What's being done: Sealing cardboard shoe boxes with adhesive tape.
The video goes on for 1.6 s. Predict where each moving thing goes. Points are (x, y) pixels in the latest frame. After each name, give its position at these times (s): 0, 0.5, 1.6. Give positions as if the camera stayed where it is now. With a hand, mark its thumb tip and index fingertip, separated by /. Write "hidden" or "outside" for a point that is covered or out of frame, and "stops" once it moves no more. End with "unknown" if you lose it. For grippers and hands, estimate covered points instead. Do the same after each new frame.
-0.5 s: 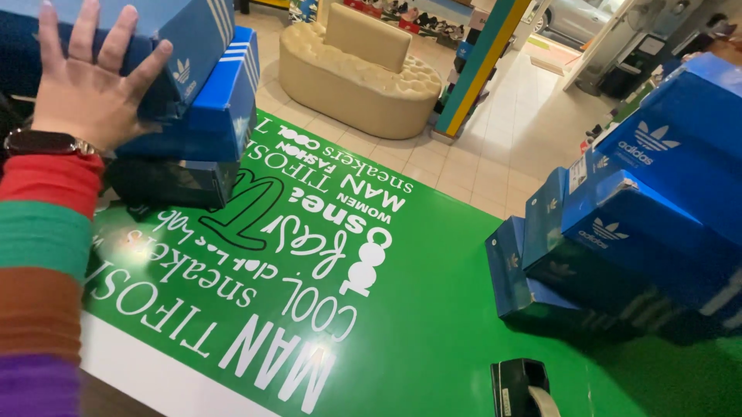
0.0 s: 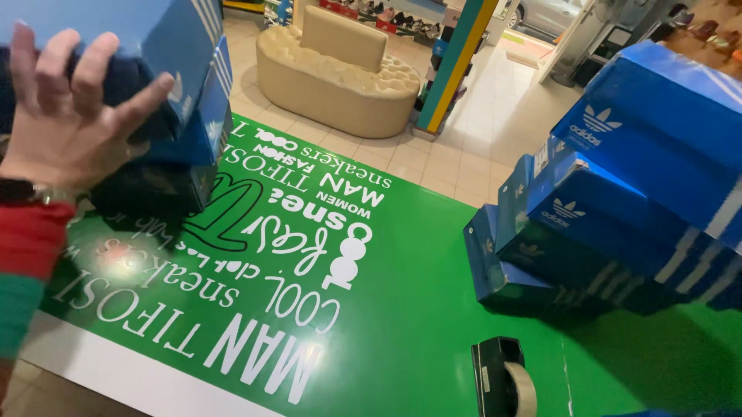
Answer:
light blue Adidas shoe box: (110, 52) (315, 302) (267, 344)
left hand: (144, 140)/(152, 90) (319, 401)/(363, 394) outside

